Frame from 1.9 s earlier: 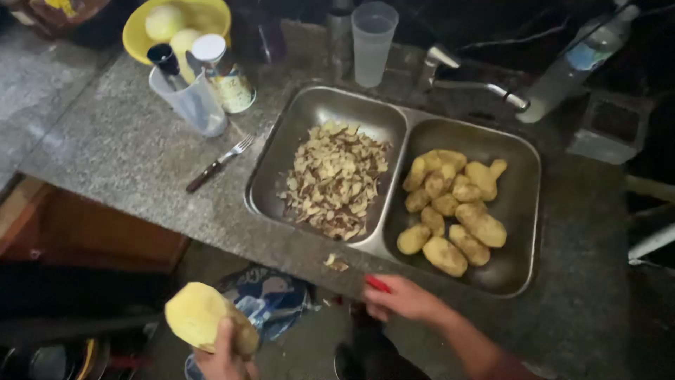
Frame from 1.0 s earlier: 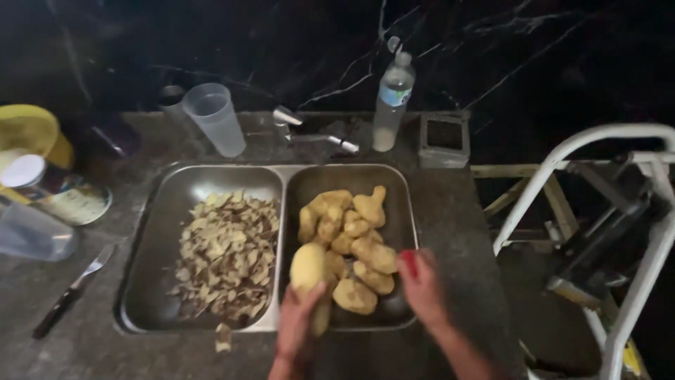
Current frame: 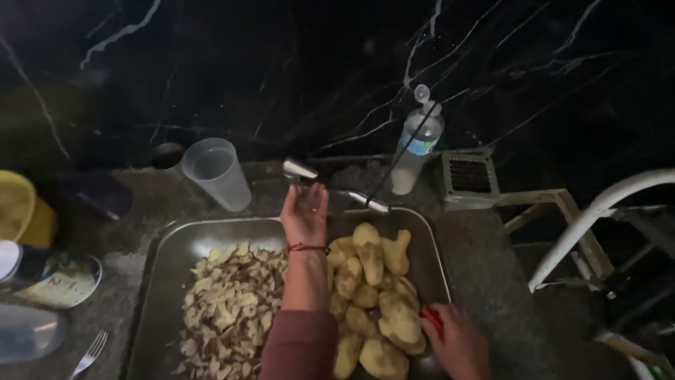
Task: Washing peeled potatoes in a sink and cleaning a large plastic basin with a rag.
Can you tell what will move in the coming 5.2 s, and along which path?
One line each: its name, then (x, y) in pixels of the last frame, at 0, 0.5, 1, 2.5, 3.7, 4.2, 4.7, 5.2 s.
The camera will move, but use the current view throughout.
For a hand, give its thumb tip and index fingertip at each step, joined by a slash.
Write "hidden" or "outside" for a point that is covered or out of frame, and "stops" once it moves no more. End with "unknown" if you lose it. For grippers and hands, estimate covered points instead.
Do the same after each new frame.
red peeler: (431, 319) (477, 294) (498, 297) stops
large long peeled potato: (368, 251) (368, 251) (368, 251) (368, 251) (372, 245) (378, 233) (385, 244) (388, 255)
left hand: (290, 188)/(299, 187) (276, 173)/(288, 177) (270, 173)/(287, 174) (393, 233)/(395, 221) (359, 235)/(356, 231) (370, 223)/(386, 220) (376, 228)/(371, 216) (382, 233)/(403, 235)
right hand: (424, 320)/(435, 306) (467, 293)/(485, 278) (379, 217)/(374, 231) (394, 204)/(383, 218) (377, 267)/(380, 242) (377, 231)/(379, 219) (384, 268)/(393, 242) (385, 222)/(400, 210)

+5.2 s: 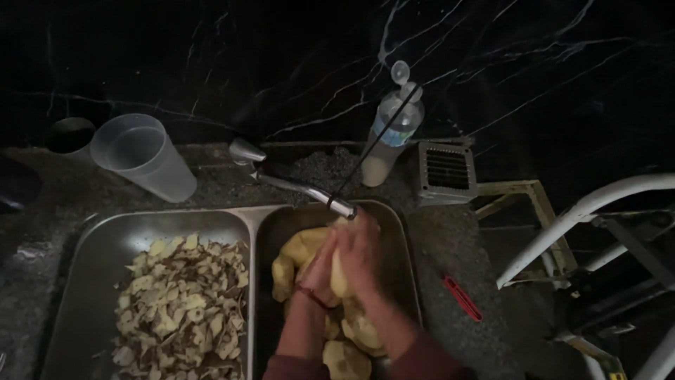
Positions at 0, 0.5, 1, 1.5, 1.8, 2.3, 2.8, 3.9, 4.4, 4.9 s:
large long peeled potato: (341, 266) (333, 247) (357, 240) (336, 326) (259, 340) stops
oblong peeled potato: (360, 324) (360, 324) (360, 324) (368, 315) (362, 287) (351, 253) (343, 259) (342, 266) (352, 261) (293, 355)
left hand: (337, 234)/(361, 234) (308, 236)/(330, 230) (334, 217)/(347, 214) (338, 280)/(338, 275) (315, 294)/(310, 287) (337, 220)/(345, 220) (333, 217)/(360, 220) (320, 232)/(347, 227) (345, 242)/(351, 246) (317, 306)/(325, 295)
right hand: (340, 223)/(358, 208) (337, 276)/(353, 252) (359, 212)/(337, 219) (357, 309)/(360, 278) (353, 308)/(357, 272) (363, 231)/(353, 229) (353, 214)/(352, 213) (338, 219)/(335, 223) (377, 235)/(366, 238) (351, 320)/(341, 311)

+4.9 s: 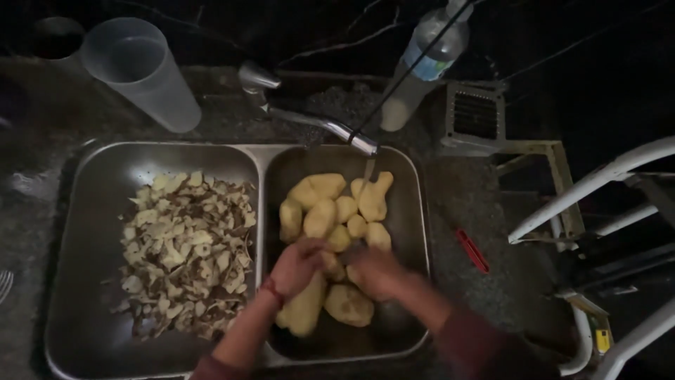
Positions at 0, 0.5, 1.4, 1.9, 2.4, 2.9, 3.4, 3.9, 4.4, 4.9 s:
oblong peeled potato: (306, 303) (335, 303) stops
broad oval peeled potato: (348, 305) (365, 231) (362, 216) (360, 208) (348, 218) (382, 313) stops
knobbed peeled potato: (373, 198) (373, 198) hidden hidden hidden (360, 187) (370, 194) (372, 199) (326, 189) (385, 207)
left hand: (324, 257)/(332, 246) (331, 200)/(336, 193) (344, 171)/(357, 172) (338, 171)/(359, 174) (339, 176)/(355, 182) (321, 217)/(327, 212) (347, 176)/(363, 175) (347, 184)/(352, 166) (340, 181)/(317, 182) (358, 191)/(347, 195)
right hand: (355, 273)/(345, 263) (354, 221)/(362, 195) (351, 165)/(362, 160) (364, 168)/(365, 167) (372, 180)/(370, 175) (353, 209)/(359, 177) (362, 202)/(376, 179) (382, 200)/(386, 183) (354, 172)/(356, 169) (367, 198)/(376, 182)

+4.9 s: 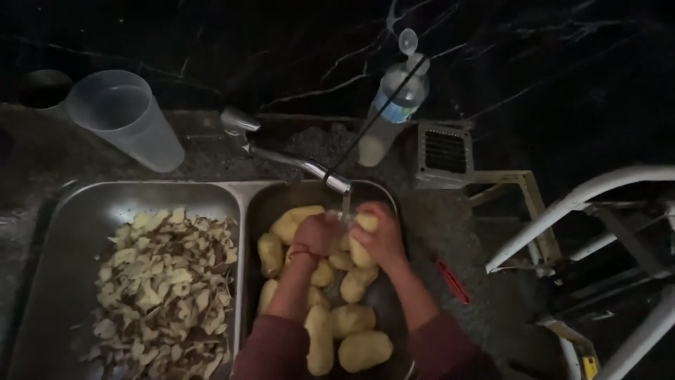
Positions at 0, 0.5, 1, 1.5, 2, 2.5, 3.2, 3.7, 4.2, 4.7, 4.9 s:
knobbed peeled potato: (363, 239) (356, 221) stops
medium oval peeled potato: (302, 246) (309, 237) (323, 235) (333, 236) (350, 223) (319, 198) (336, 255) stops
small oblong peeled potato: (270, 254) (270, 254) (270, 254) (270, 254) (270, 254) (285, 241) (300, 228) (350, 224) (330, 228) stops
left hand: (345, 220)/(335, 224) (309, 262)/(308, 224) (319, 219)/(330, 217) (317, 202)/(344, 197) (336, 207)/(350, 203) (296, 249)/(273, 219) (319, 230)/(292, 220) (341, 205)/(351, 206) (319, 210)/(335, 207) (323, 211)/(349, 222) (317, 211)/(351, 220)
right hand: (353, 228)/(361, 212) (348, 262)/(346, 246) (336, 241)/(336, 223) (330, 201)/(335, 203) (357, 237)/(366, 208) (328, 194)/(332, 200) (363, 221)/(357, 218) (354, 219)/(352, 209) (337, 213)/(335, 211) (342, 194)/(341, 206) (335, 191)/(333, 206)

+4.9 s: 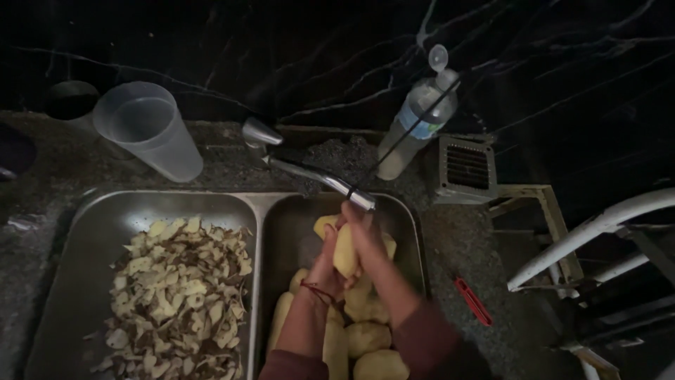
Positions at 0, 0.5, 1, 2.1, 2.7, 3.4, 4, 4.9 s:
knobbed peeled potato: (388, 247) (388, 247) (388, 247) (388, 247) (388, 247) (388, 247) (356, 237) hidden
small oblong peeled potato: (345, 250) (298, 230) (295, 250) stops
tapered peeled potato: (326, 226) (330, 229) (329, 224) hidden (365, 245) (313, 231) (320, 250) (320, 250)
left hand: (325, 228)/(360, 238) (315, 233)/(319, 231) (313, 230)/(318, 234) (336, 229)/(359, 222) (361, 231)/(354, 217) (300, 229)/(299, 222) (335, 285)/(336, 266) (350, 220)/(357, 220)
right hand: (344, 207)/(342, 222) (332, 233)/(341, 215) (334, 246)/(348, 219) (343, 234)/(347, 217) (359, 262)/(371, 229) (348, 226)/(349, 221) (338, 224)/(346, 208) (381, 212)/(373, 221)

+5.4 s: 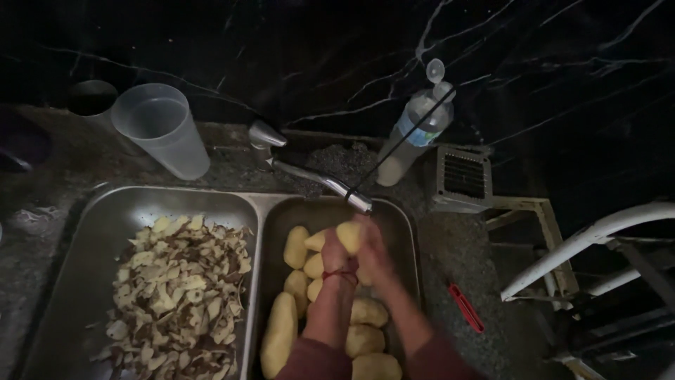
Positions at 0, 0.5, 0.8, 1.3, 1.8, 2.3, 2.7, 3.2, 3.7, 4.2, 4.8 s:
chrome faucet handle: (267, 135) (276, 137) (280, 130) (271, 139) stops
knobbed peeled potato: hidden hidden hidden (367, 276) (367, 276) (367, 276) (367, 276) (365, 270) (364, 265) (363, 261) (349, 245)
small round peeled potato: (349, 236) (354, 246) (359, 238) (356, 241) (317, 254) hidden hidden hidden hidden hidden hidden
lumpy peeled potato: (368, 311) (368, 311) (368, 311) (368, 311) (357, 308) (357, 254) (362, 252) (354, 242) (352, 233) (317, 264) hidden
left hand: (348, 225)/(349, 228) (273, 145)/(294, 162) (293, 134)/(303, 151) (370, 233)/(362, 229) (301, 230)/(303, 228) (350, 220)/(358, 212) (359, 218)/(378, 225) (366, 232)/(362, 222) (342, 229)/(346, 231) (312, 285)/(303, 261) (340, 229)/(337, 234)
right hand: (366, 231)/(357, 226) (362, 231)/(351, 231) (367, 230)/(361, 223) (375, 220)/(368, 224) (349, 326)/(359, 288) (365, 230)/(360, 220) (361, 212)/(361, 220) (363, 260)/(366, 238) (350, 229)/(363, 217) (356, 251)/(362, 236) (359, 255)/(355, 246)

